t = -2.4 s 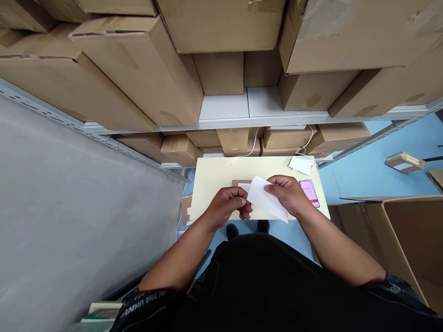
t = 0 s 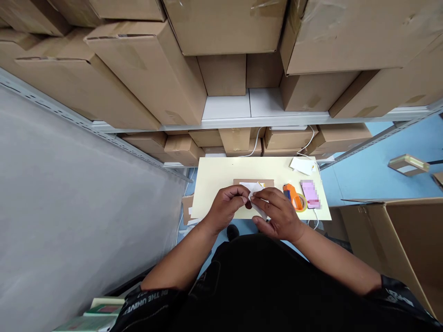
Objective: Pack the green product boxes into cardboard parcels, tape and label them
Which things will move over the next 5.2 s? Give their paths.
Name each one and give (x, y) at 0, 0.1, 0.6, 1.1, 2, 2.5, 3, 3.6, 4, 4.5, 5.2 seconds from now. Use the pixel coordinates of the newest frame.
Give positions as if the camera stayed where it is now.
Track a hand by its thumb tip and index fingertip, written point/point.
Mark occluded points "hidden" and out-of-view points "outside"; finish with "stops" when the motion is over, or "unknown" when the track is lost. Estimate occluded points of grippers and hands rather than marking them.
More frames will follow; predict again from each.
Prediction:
white adhesive label: (258, 205) (258, 204) (257, 202) (253, 197) (235, 198) (243, 197) (243, 196) (245, 203) (250, 195) (247, 199) (251, 193)
translucent label backing sheet: hidden hidden hidden hidden (208, 213) (178, 234) hidden hidden hidden hidden hidden
left hand: (248, 200)/(248, 203) (248, 200)/(248, 202) (248, 200)/(247, 202) (249, 199)/(251, 203) (197, 220)/(196, 223) (172, 225)/(170, 228) (183, 206)/(184, 207) (236, 192)/(234, 198) (240, 194)/(239, 200) (239, 182)/(241, 200) (240, 188)/(238, 193)
right hand: (254, 218)/(249, 200) (254, 217)/(248, 200) (254, 215)/(246, 201) (256, 198)/(254, 202) (253, 192)/(252, 196) (251, 193)/(251, 197) (250, 195)/(250, 199) (254, 203)/(252, 205) (261, 199)/(258, 200) (257, 204)/(254, 206) (274, 190)/(272, 191)

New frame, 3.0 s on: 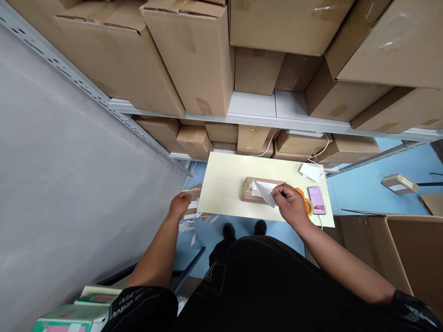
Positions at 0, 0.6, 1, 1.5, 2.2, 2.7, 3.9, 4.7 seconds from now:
left hand: (192, 198)/(192, 199) (254, 189)/(250, 194) (256, 192)/(254, 197) (255, 179)/(255, 197) (260, 184)/(257, 189) (260, 187)/(256, 191) (256, 186)/(255, 189) (255, 187)/(254, 189)
right hand: (274, 192)/(272, 196) (279, 199)/(276, 202) (285, 196)/(282, 197) (282, 201)/(279, 202) (292, 190)/(290, 191) (284, 193)/(282, 195) (282, 190)/(280, 194) (281, 189)/(279, 190)

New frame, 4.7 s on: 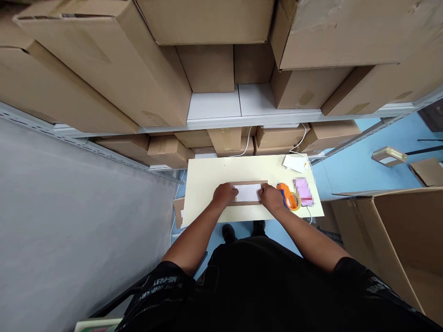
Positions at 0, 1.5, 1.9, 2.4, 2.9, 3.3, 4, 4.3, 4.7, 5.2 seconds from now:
white adhesive label: (248, 193) (247, 193) (247, 192) (247, 187) (242, 188) (261, 191) (341, 201) (393, 209) (439, 219) outside
small taped cardboard parcel: (248, 193) (248, 193) (247, 193) (246, 188) (243, 188) (260, 190) (327, 197) (370, 203) (405, 213) (434, 237)
left hand: (236, 192)/(235, 195) (230, 198)/(234, 198) (228, 198)/(227, 195) (225, 196)/(225, 189) (218, 196)/(220, 187) (234, 196)/(236, 185) (316, 201)/(311, 189) (373, 204)/(364, 193) (417, 202)/(412, 195) outside
right hand: (262, 190)/(262, 191) (263, 197)/(260, 193) (270, 198)/(270, 196) (268, 195)/(267, 194) (264, 199)/(264, 196) (283, 209)/(281, 205) (369, 227)/(359, 219) (421, 238)/(407, 229) outside outside

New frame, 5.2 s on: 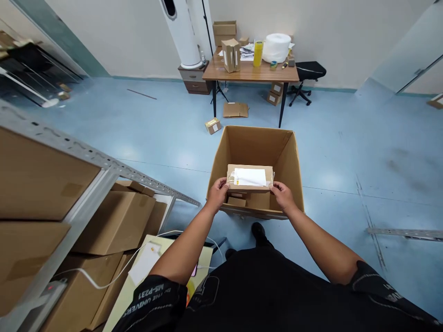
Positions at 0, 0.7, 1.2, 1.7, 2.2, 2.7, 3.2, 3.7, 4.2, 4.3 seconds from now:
white adhesive label: (250, 176) (258, 167) hidden hidden hidden hidden hidden hidden hidden hidden
small taped cardboard parcel: (250, 178) (256, 173) (261, 196) (261, 196) hidden hidden hidden hidden hidden hidden
left hand: (229, 184)/(229, 179) (241, 171)/(240, 168) (234, 173)/(233, 172) (223, 193)/(223, 193) (202, 271)/(202, 265) outside outside outside outside outside
right hand: (270, 186)/(270, 184) (276, 176)/(275, 174) (269, 178)/(269, 176) (253, 180)/(252, 180) (222, 224)/(222, 222) outside/(197, 324) unknown

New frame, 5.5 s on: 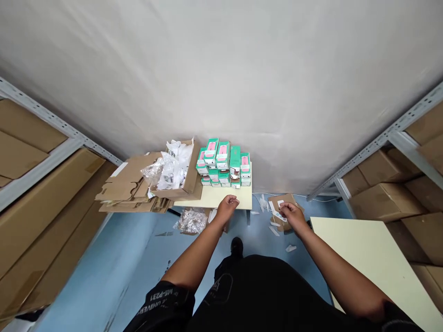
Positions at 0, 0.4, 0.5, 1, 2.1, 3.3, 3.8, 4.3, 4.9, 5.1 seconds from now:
green product box: (223, 154) (223, 154) (223, 154) (221, 152) (229, 157) (308, 211) (386, 280) (394, 288) (393, 294) (405, 294)
left hand: (239, 200)/(236, 198) (216, 167)/(211, 166) (215, 165)/(212, 165) (215, 161)/(214, 165) (225, 166)/(223, 166) (293, 225)/(296, 210) (365, 288)/(369, 272) (379, 290)/(384, 276) (381, 289)/(393, 280) (392, 289)/(396, 279)
right hand: (280, 206)/(279, 205) (241, 175)/(241, 177) (236, 169)/(236, 171) (221, 160)/(224, 163) (232, 169)/(235, 167) (304, 234)/(307, 215) (374, 303)/(381, 285) (379, 295)/(395, 291) (379, 299)/(404, 305) (400, 313)/(414, 318)

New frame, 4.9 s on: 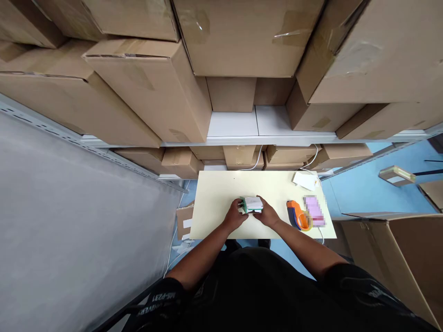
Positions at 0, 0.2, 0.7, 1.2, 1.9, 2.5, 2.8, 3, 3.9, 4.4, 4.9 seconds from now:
green product box: (251, 205) (250, 203) (251, 200) (251, 200) (250, 196) (249, 197) stops
left hand: (249, 216)/(243, 202) (248, 214)/(242, 204) (247, 204)/(245, 202) (243, 199)/(245, 193) (249, 197)/(246, 189) (242, 195)/(243, 190) (239, 198)/(242, 190) (238, 199)/(241, 189) (248, 208)/(246, 191) stops
right hand: (255, 215)/(256, 198) (260, 215)/(261, 204) (258, 208)/(260, 206) (256, 204)/(261, 205) (253, 203)/(259, 201) (251, 203)/(257, 201) (250, 204)/(256, 200) (259, 200)/(258, 202) (250, 204)/(252, 199) (246, 204)/(251, 196) (252, 199)/(256, 190)

